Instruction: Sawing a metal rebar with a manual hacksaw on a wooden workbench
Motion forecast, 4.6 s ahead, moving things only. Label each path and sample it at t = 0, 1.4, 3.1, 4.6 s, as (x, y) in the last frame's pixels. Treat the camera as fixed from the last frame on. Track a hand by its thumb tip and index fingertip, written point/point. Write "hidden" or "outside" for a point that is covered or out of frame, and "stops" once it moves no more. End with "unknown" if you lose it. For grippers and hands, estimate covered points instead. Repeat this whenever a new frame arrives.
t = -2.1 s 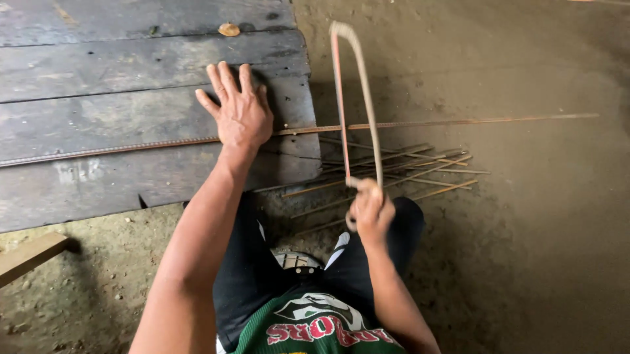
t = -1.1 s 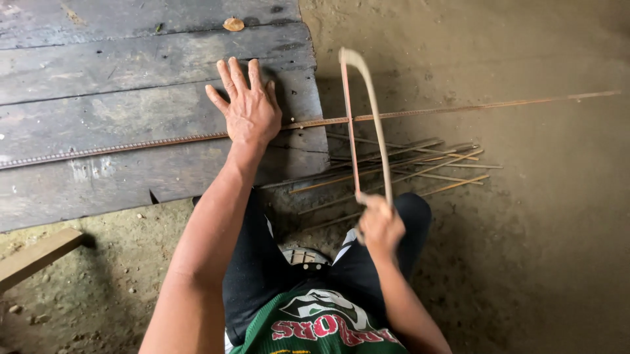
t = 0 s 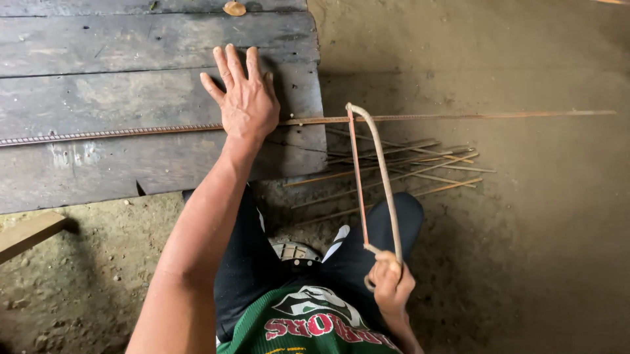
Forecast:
hacksaw with bent metal frame: (372, 187) (364, 129) (369, 182) (368, 82)
right hand: (383, 254)/(374, 249) (373, 213)/(353, 201) (384, 253)/(379, 248) (376, 163)/(358, 161)

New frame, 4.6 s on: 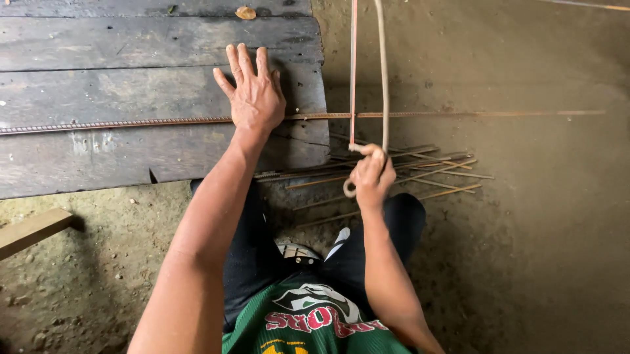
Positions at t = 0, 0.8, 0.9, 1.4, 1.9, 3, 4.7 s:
hacksaw with bent metal frame: (370, 84) (367, 119) (369, 162) (365, 92) (371, 85) (367, 161) (369, 176)
right hand: (377, 160)/(360, 159) (372, 196)/(370, 191) (375, 232)/(365, 226) (374, 168)/(358, 166) (378, 159)/(360, 160) (375, 226)/(358, 215) (378, 241)/(377, 240)

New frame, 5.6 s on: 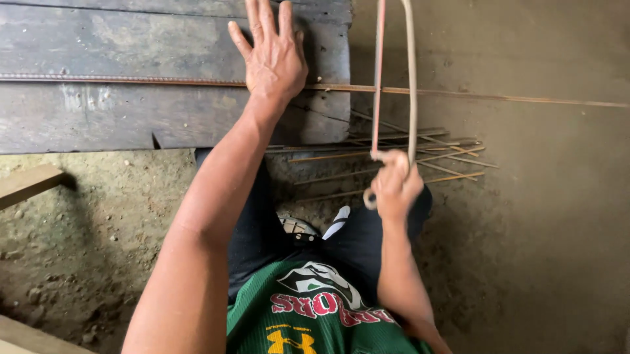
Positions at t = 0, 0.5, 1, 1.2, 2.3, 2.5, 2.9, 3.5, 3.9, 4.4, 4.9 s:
hacksaw with bent metal frame: (396, 84) (396, 143) (393, 157) (400, 55) (390, 154) (405, 51) (387, 142) (403, 69) (392, 158) (391, 131) (400, 78)
right hand: (403, 163)/(383, 165) (409, 211)/(396, 213) (405, 223)/(389, 224) (409, 142)/(394, 142) (398, 219)/(382, 221) (393, 141)/(377, 143) (389, 204)/(369, 195) (404, 146)/(375, 139) (411, 224)/(387, 220) (400, 210)/(380, 201) (409, 149)/(381, 148)

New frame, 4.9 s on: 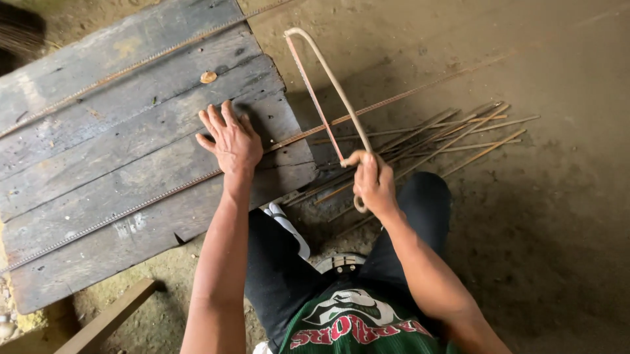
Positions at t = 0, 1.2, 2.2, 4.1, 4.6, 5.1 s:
hacksaw with bent metal frame: (333, 108) (331, 112) (353, 151) (330, 99) (358, 158) (379, 177)
right hand: (370, 159)/(350, 168) (370, 164)/(352, 172) (390, 209)/(368, 208) (370, 164)/(356, 173) (384, 220)/(382, 219) (410, 238)/(408, 237)

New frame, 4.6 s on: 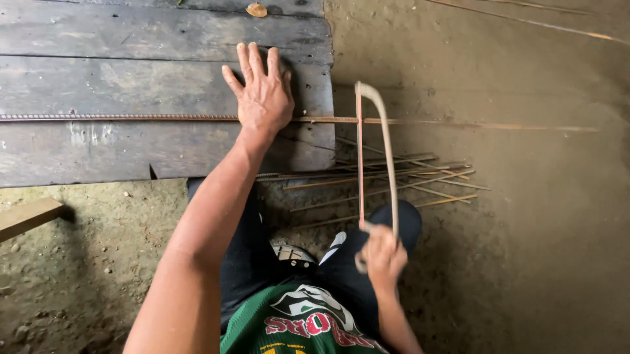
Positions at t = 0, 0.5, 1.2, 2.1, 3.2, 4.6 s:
hacksaw with bent metal frame: (376, 167) (377, 192) (378, 180) (378, 90) (381, 79) (378, 173)
right hand: (379, 235)/(373, 232) (384, 257)/(384, 256) (389, 244)/(374, 245) (390, 163)/(373, 163) (379, 146)/(365, 156) (396, 254)/(385, 274)

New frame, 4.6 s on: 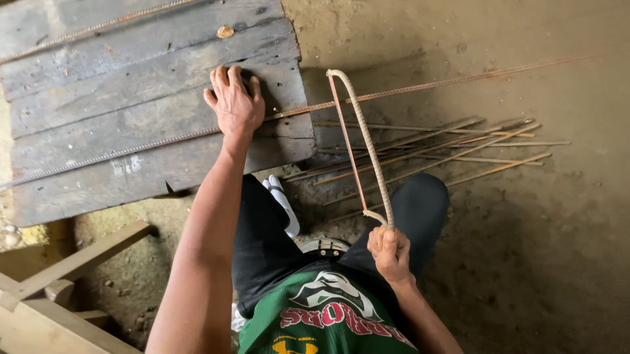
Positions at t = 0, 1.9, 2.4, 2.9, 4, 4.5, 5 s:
hacksaw with bent metal frame: (360, 152) (371, 121) (342, 67) (381, 122) (379, 160) (361, 93) (358, 73)
right hand: (389, 232)/(386, 255) (420, 195)/(410, 215) (386, 130)/(376, 153) (416, 194)/(395, 191) (402, 228)/(383, 228) (391, 170)/(378, 188) (384, 143)/(372, 166)

